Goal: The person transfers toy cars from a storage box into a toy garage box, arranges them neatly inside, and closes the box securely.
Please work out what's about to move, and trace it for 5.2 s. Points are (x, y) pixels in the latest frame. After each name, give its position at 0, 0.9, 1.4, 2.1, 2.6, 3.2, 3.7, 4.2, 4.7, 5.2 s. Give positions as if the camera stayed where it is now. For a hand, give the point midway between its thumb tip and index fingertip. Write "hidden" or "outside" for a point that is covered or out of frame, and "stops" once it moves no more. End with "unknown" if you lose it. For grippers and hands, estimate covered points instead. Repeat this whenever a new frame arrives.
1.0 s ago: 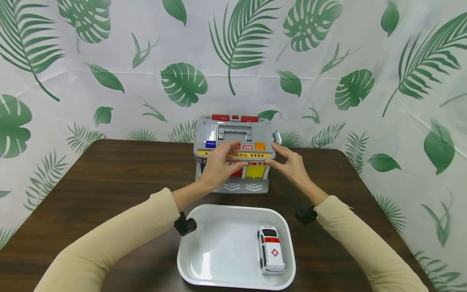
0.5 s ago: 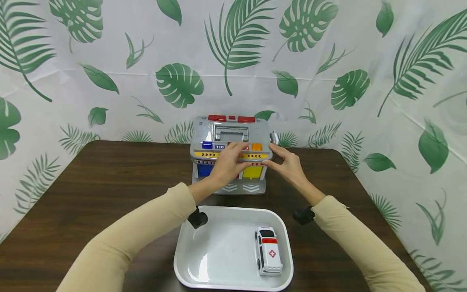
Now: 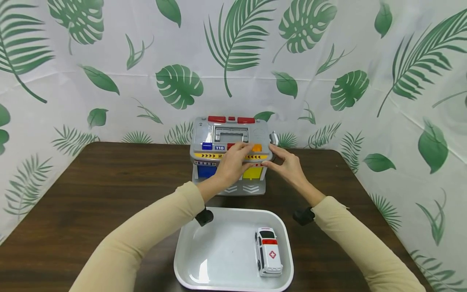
white toy ambulance: (269, 251) (269, 251) (269, 251) (269, 251) (269, 251) (269, 251) (269, 251) (268, 249) (264, 239) (240, 198)
left hand: (257, 155) (257, 156) (257, 156) (253, 198) (261, 234) (266, 240) (269, 245) (268, 243) (265, 230) (240, 190)

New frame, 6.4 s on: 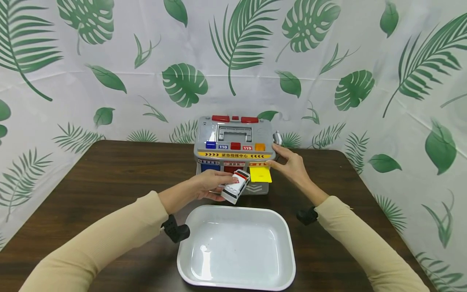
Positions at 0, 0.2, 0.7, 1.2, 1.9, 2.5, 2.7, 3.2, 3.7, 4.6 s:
white toy ambulance: (236, 186) (236, 186) (240, 186) (246, 188) (251, 188) (254, 189) (254, 189) (255, 186) hidden hidden
left hand: (238, 178) (239, 178) (243, 178) (249, 178) (252, 182) (253, 185) (254, 185) (250, 181) (256, 179) (245, 176)

